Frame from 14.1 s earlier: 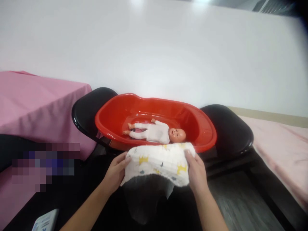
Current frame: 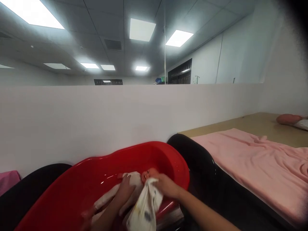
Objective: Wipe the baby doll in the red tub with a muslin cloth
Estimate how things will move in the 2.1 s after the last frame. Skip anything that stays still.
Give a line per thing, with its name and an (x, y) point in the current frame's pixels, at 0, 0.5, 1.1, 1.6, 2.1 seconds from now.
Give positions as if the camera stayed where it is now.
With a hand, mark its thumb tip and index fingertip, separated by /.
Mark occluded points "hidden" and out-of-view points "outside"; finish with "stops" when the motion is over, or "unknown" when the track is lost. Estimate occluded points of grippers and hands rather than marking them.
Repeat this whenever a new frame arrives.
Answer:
white patterned muslin cloth: (145, 207) (152, 161) (150, 167) (146, 168) (145, 168)
left hand: (133, 185)/(131, 175) (152, 180)/(148, 168) (154, 182)/(146, 169) (154, 186)/(146, 167) (154, 186)/(147, 167)
right hand: (150, 183)/(151, 186) (154, 160)/(152, 160) (152, 166)/(155, 173) (149, 169)/(150, 172) (147, 167)/(149, 170)

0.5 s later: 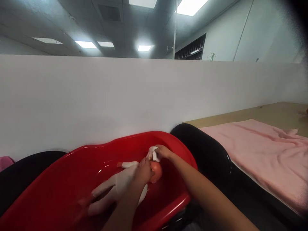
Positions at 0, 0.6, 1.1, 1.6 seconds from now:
white patterned muslin cloth: (153, 154) (150, 160) (146, 160) (145, 161)
left hand: (153, 173)/(148, 160) (155, 176)/(146, 161) (154, 180)/(146, 159) (155, 180)/(147, 159)
right hand: (156, 152)/(153, 153) (153, 159)/(156, 166) (149, 162)/(150, 165) (147, 161)/(149, 163)

